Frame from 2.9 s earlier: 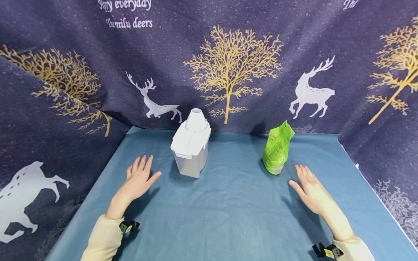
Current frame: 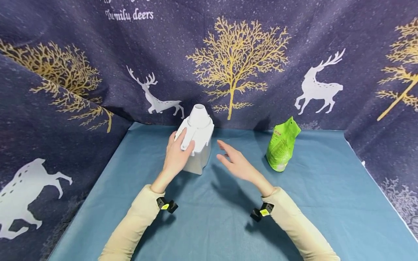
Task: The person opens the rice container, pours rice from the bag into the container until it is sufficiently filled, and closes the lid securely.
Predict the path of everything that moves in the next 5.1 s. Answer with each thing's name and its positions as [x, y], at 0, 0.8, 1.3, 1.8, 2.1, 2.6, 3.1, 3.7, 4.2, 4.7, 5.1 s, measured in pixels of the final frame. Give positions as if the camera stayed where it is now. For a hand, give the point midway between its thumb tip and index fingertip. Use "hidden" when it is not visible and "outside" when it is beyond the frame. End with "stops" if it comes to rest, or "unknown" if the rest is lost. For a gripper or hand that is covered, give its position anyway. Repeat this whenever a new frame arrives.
white plastic rice container with lid: [195, 141] [197, 145] [199, 147] [201, 150] [201, 152] [202, 155] [202, 157] [204, 161] [205, 164] [208, 168] [210, 174]
left hand: [188, 134] [191, 140] [191, 142] [187, 143] [187, 146] [187, 148] [188, 152] [190, 155] [192, 158] [194, 163] [196, 168]
right hand: [216, 149] [211, 140] [214, 137] [215, 136] [215, 137] [215, 137] [216, 138] [217, 140] [219, 142] [221, 147] [225, 153]

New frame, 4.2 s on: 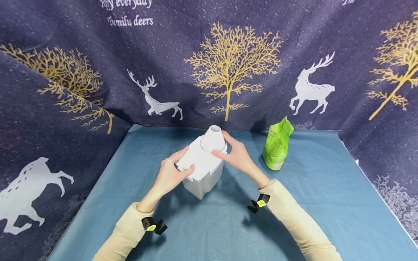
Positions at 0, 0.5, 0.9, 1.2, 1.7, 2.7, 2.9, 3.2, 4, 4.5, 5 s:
white plastic rice container with lid: [203, 162] [205, 167] [208, 172] [208, 174] [209, 176] [212, 179] [213, 181] [215, 182] [217, 188] [218, 193] [221, 197]
left hand: [190, 157] [192, 162] [194, 166] [196, 168] [196, 170] [200, 178] [202, 179] [203, 181] [207, 190] [209, 195] [212, 203]
right hand: [216, 141] [218, 146] [222, 151] [223, 153] [224, 154] [223, 156] [223, 157] [223, 158] [224, 164] [226, 168] [225, 173]

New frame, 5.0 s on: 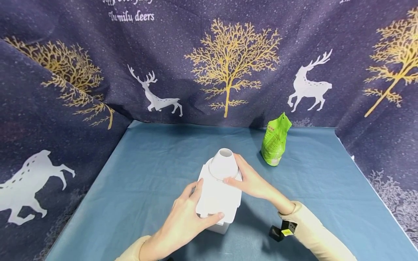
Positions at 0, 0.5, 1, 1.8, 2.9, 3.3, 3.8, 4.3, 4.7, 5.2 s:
white plastic rice container with lid: [220, 191] [224, 194] [225, 191] [231, 179] [232, 177] [232, 177] [232, 176] stops
left hand: [212, 196] [212, 198] [213, 191] [216, 175] [215, 168] [216, 166] stops
right hand: [224, 167] [222, 170] [222, 166] [228, 154] [229, 151] [230, 151] [236, 153] [241, 151] [243, 157] [243, 158]

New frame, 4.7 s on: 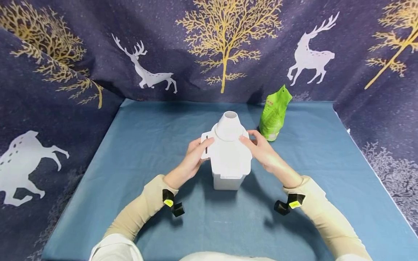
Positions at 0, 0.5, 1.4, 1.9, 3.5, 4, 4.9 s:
left hand: [213, 141] [213, 143] [212, 144] [206, 137] [232, 163] [231, 159] [226, 154]

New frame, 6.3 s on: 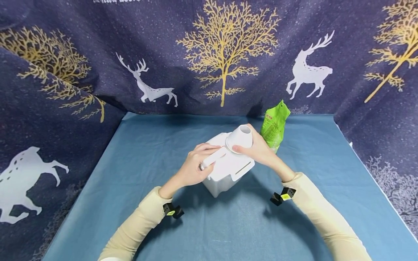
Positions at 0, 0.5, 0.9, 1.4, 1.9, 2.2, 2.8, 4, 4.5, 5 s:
left hand: [218, 159] [218, 157] [216, 154] [212, 149] [211, 147] [211, 147] [207, 143] stops
right hand: [236, 139] [237, 140] [238, 139] [238, 139] [239, 139] [240, 138] [244, 137] [251, 141] stops

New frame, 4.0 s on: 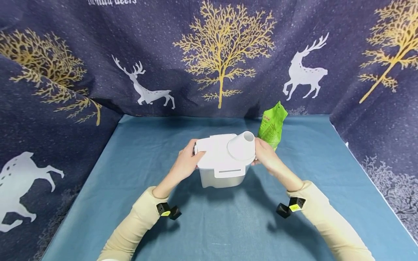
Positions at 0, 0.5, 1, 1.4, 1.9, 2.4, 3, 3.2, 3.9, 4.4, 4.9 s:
right hand: [249, 143] [251, 147] [250, 144] [253, 138] [240, 138] [240, 139] [239, 139] [238, 138] [239, 139] [239, 139] [238, 142]

